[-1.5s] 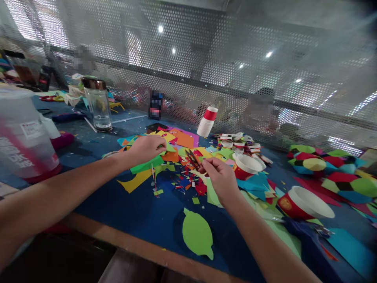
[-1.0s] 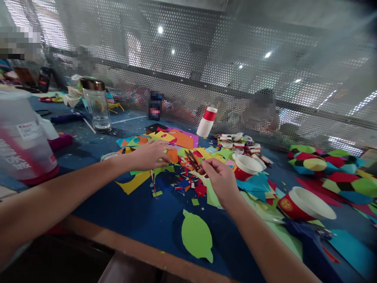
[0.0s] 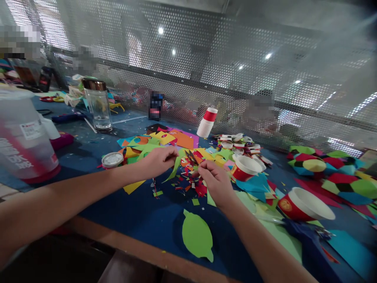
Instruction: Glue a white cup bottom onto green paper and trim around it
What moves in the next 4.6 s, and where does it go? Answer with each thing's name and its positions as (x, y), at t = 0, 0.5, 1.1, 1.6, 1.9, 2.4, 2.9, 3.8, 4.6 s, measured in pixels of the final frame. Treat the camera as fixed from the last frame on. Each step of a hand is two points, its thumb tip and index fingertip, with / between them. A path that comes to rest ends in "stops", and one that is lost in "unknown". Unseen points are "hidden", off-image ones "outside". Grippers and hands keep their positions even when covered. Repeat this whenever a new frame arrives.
ragged green paper strip: (174, 169) (178, 171) (180, 166) (179, 163) (179, 163) (188, 164) (188, 167) (188, 164) (194, 175)
left hand: (172, 161)/(175, 162) (178, 166)/(180, 163) (177, 160)/(182, 152) (181, 162)/(181, 149) (183, 165)/(183, 153) (182, 163)/(184, 154) (185, 169)/(187, 160) (185, 162)/(185, 161) unknown
right hand: (198, 168)/(198, 175) (179, 179)/(181, 186) (180, 172)/(182, 179) (183, 172)/(185, 179) (184, 173)/(187, 179) (195, 165)/(194, 170) (190, 169)/(189, 174) (191, 166)/(187, 168) (201, 161)/(198, 164)

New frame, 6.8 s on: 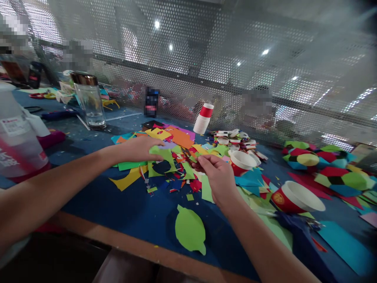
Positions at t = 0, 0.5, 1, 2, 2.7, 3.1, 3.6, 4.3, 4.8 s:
green paper offcut with a hole: (161, 160) (160, 155) (154, 153) hidden hidden hidden hidden hidden hidden
green sheet with leaf-shaped cutout: hidden hidden (145, 126) (134, 147) stops
left hand: (163, 158)/(164, 147) (158, 155)/(164, 148) (142, 120)/(141, 115) (161, 158)/(162, 159) (159, 156)/(161, 154) (166, 153)/(166, 156) (177, 161)/(176, 159) (174, 163)/(176, 162) (176, 164)/(177, 163)
right hand: (198, 156)/(197, 159) (226, 152)/(227, 157) (224, 154)/(226, 160) (192, 164)/(195, 171) (184, 155)/(186, 162) (185, 155)/(190, 161) (175, 165)/(177, 166) (178, 162)/(184, 156) (177, 163)/(183, 159)

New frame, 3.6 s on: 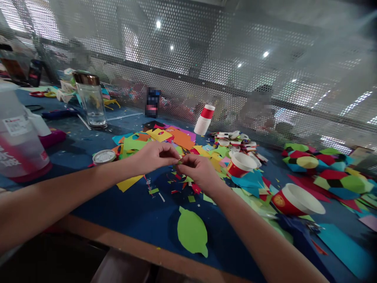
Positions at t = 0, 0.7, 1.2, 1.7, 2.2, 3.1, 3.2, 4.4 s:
left hand: (179, 162)/(178, 160) (176, 164)/(178, 163) (178, 166)/(179, 164) (179, 164)/(180, 163) (179, 166)/(181, 164) (176, 162)/(169, 160) (174, 161)/(170, 161) (186, 175)/(188, 170)
right hand: (177, 167)/(179, 168) (180, 164)/(186, 157) (179, 165)/(185, 161) (182, 164)/(186, 161) (180, 164)/(185, 161) (206, 147)/(204, 154) (201, 150)/(201, 155) (196, 173)/(191, 173)

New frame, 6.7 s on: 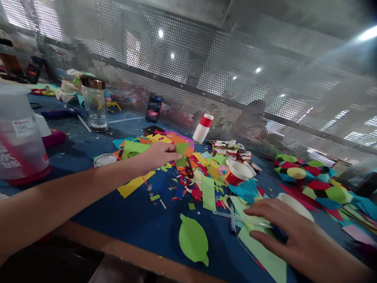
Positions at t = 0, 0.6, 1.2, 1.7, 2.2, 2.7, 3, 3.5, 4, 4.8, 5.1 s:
small dark scissors: (189, 167) (189, 166) (198, 163) (204, 166) (197, 167) stops
small pointed green paper piece: (181, 153) (173, 133) (175, 141) (178, 140) (184, 144) (187, 148) (187, 148) (187, 150) stops
left hand: (182, 155)/(171, 159) (175, 138)/(169, 142) (178, 145)/(171, 148) (184, 144)/(179, 148) (187, 151)/(178, 155) (193, 158)/(178, 160) (193, 158)/(179, 159) (192, 161)/(183, 163) (191, 163)/(182, 165) (192, 165)/(180, 167) (191, 164)/(183, 165)
right hand: (251, 225)/(244, 213) (187, 162)/(200, 172) (196, 163)/(201, 166) (200, 158)/(205, 167) (196, 174)/(194, 173) (202, 170)/(194, 181) (202, 171)/(194, 183) (204, 171)/(197, 185) (197, 173)/(196, 188) (199, 172)/(195, 190) (199, 171)/(196, 188)

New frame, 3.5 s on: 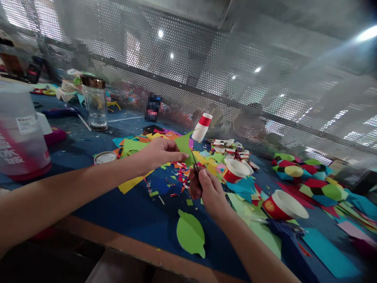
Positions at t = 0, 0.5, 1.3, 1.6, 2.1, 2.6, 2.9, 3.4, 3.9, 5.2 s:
small dark scissors: (196, 164) (193, 165) (194, 165) (194, 165) (194, 165) (194, 165) (194, 166) (194, 163) (206, 163) (195, 164)
small pointed green paper piece: (184, 147) (185, 149) (186, 150) (186, 149) (186, 150) (188, 157) (188, 159) (188, 167) (181, 161) (190, 161)
left hand: (189, 157)/(181, 160) (189, 159)/(180, 162) (190, 161)/(178, 164) (189, 161)/(181, 161) (189, 162)/(184, 161) (188, 168)/(190, 167) (188, 168)/(188, 168) (190, 175)/(188, 177) (185, 167)/(181, 160) (186, 159)/(188, 158)
right hand: (201, 167)/(194, 181) (194, 169)/(194, 184) (196, 168)/(193, 186) (196, 167)/(193, 184) (195, 168)/(194, 184) (196, 167)/(195, 186) (195, 169)/(195, 185) (195, 168)/(194, 184) (209, 161)/(197, 174) (197, 166)/(192, 180)

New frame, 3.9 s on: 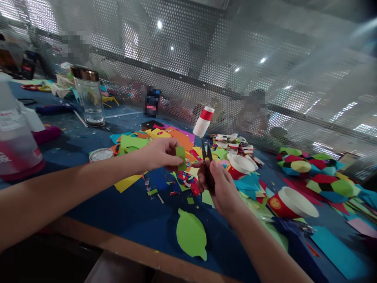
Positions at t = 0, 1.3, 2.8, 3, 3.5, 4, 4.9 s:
small dark scissors: (207, 160) (196, 161) (206, 160) (214, 159) (206, 162) stops
small pointed green paper piece: (181, 158) (190, 158) (189, 153) (188, 152) (188, 167) stops
left hand: (184, 164)/(180, 157) (186, 155)/(188, 155) (188, 152)/(187, 151) (183, 153)/(188, 149) (187, 168)/(189, 164) (190, 166)/(191, 165) (188, 172)/(192, 167)
right hand: (211, 158)/(198, 171) (197, 163)/(192, 178) (206, 160)/(201, 173) (206, 158)/(203, 169) (189, 165)/(192, 170) (184, 173)/(193, 171) (187, 171)/(193, 173)

